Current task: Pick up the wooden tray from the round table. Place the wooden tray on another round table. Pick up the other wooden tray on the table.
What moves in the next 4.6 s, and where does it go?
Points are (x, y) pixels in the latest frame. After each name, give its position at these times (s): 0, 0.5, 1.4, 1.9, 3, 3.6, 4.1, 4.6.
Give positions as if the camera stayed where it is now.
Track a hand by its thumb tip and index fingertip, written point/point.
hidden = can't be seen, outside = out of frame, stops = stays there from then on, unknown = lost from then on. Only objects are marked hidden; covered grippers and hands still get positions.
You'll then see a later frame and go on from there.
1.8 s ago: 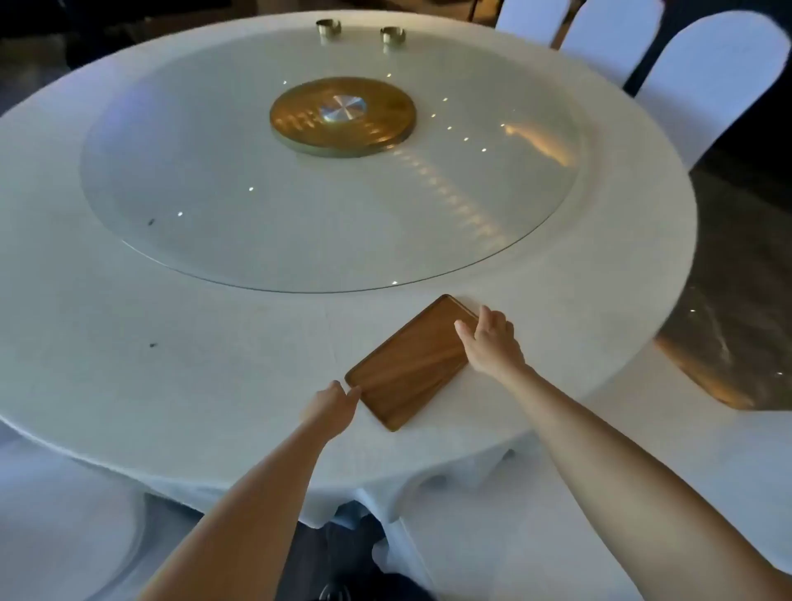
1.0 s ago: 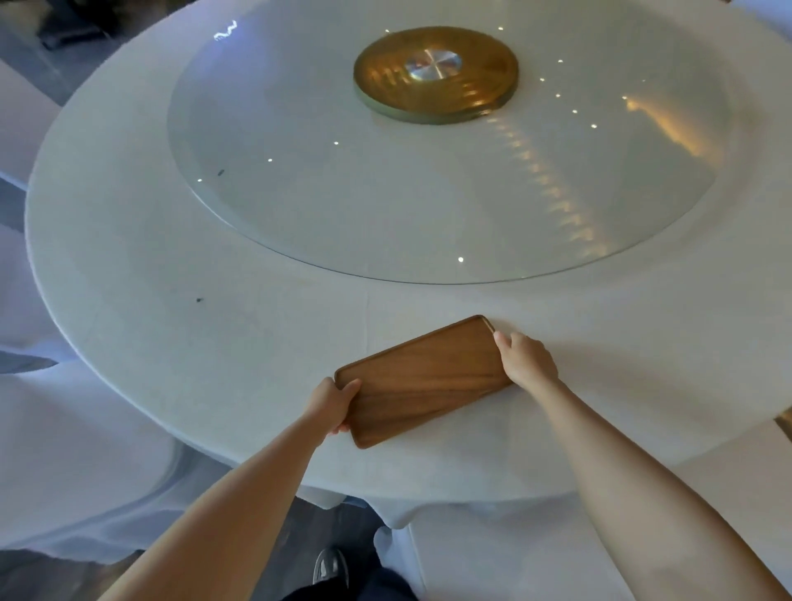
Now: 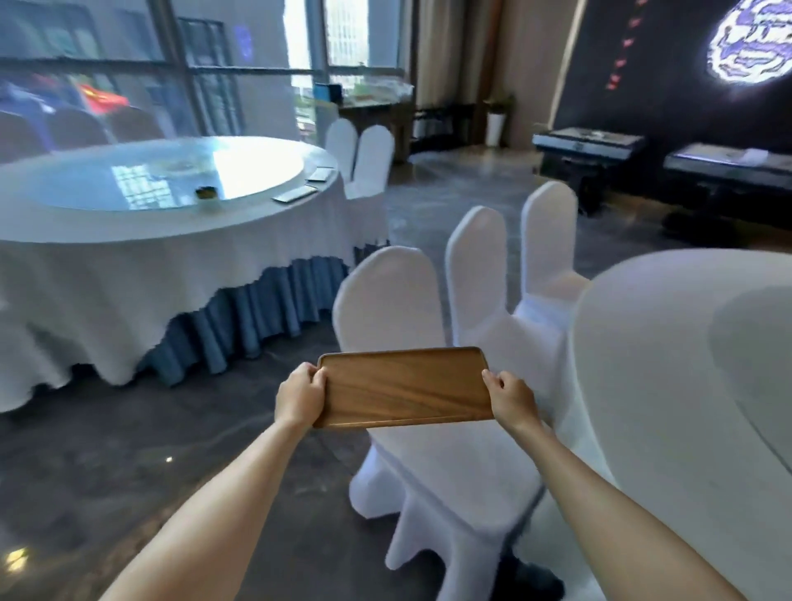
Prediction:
light brown wooden tray: (403, 387) (278, 289) (246, 198) (288, 188) (299, 193) stops
left hand: (319, 366)/(320, 379) (205, 280)/(210, 293) (206, 193)/(208, 203) (256, 186)/(257, 195) (274, 196)/(274, 205) (273, 195)/(274, 204) (269, 191)/(271, 200) (305, 173)/(304, 180)
right hand: (486, 370)/(497, 399) (344, 271)/(348, 285) (287, 191)/(287, 196) (319, 182)/(320, 186) (316, 182)/(321, 187) (313, 185)/(317, 187) (314, 181)/(319, 185) (328, 164)/(329, 167)

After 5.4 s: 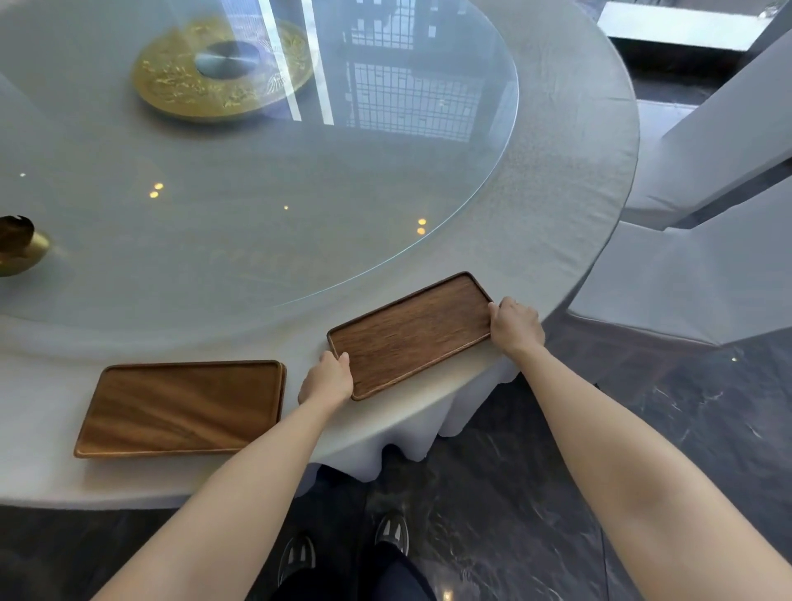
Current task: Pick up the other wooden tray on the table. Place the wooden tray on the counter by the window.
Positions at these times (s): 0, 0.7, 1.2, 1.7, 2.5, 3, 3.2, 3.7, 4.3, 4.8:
dark brown wooden tray: (413, 335) (291, 346) (190, 396) (184, 406) (190, 406) (197, 406) (240, 399) (613, 452) outside outside
left hand: (339, 351)/(331, 365) (185, 339)/(186, 358) (85, 384)/(84, 399) (81, 395)/(83, 405) (102, 390)/(109, 409) (121, 393)/(121, 418) (168, 373)/(160, 402) (520, 356)/(471, 385) outside outside
right hand: (494, 300)/(503, 313) (392, 334)/(397, 362) (282, 389)/(297, 403) (269, 398)/(288, 417) (258, 402)/(275, 431) (269, 398)/(283, 424) (319, 407)/(325, 435) (768, 543)/(744, 595) outside outside

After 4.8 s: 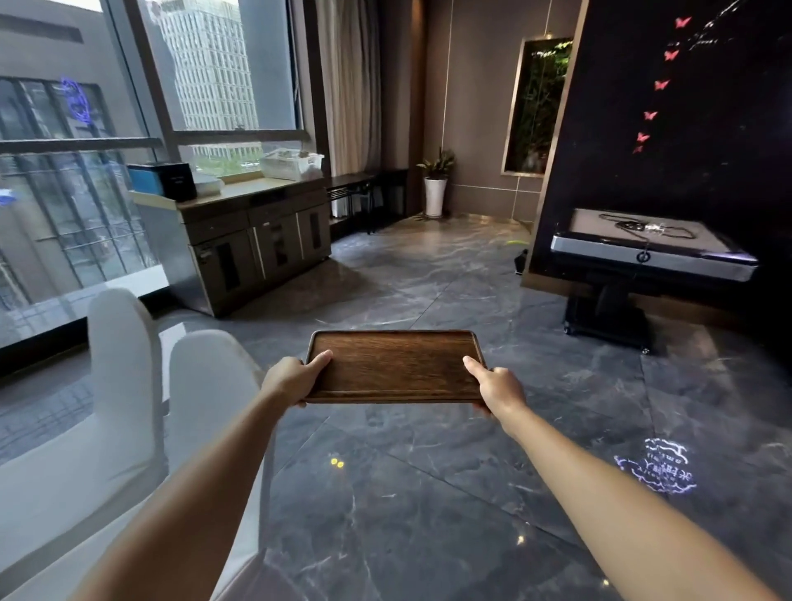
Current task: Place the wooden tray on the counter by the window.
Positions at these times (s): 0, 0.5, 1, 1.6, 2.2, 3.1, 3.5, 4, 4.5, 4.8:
dark brown wooden tray: (395, 366) (409, 280) (383, 233) (352, 201) (326, 181) (285, 171) (266, 170) (242, 177) (235, 181) (234, 182)
left hand: (331, 349)/(313, 387) (370, 275)/(365, 298) (354, 231)/(353, 246) (329, 200)/(328, 210) (309, 180)/(309, 187) (273, 171)/(272, 179) (254, 170)/(255, 177) (230, 177)/(231, 182) (224, 181)/(223, 189) (223, 181)/(222, 189)
right hand: (466, 353)/(476, 386) (448, 269)/(455, 287) (409, 225)/(415, 236) (371, 197)/(376, 202) (341, 178)/(345, 182) (296, 168)/(300, 171) (275, 167)/(279, 171) (253, 175)/(257, 177) (245, 178)/(250, 180) (243, 178)/(248, 180)

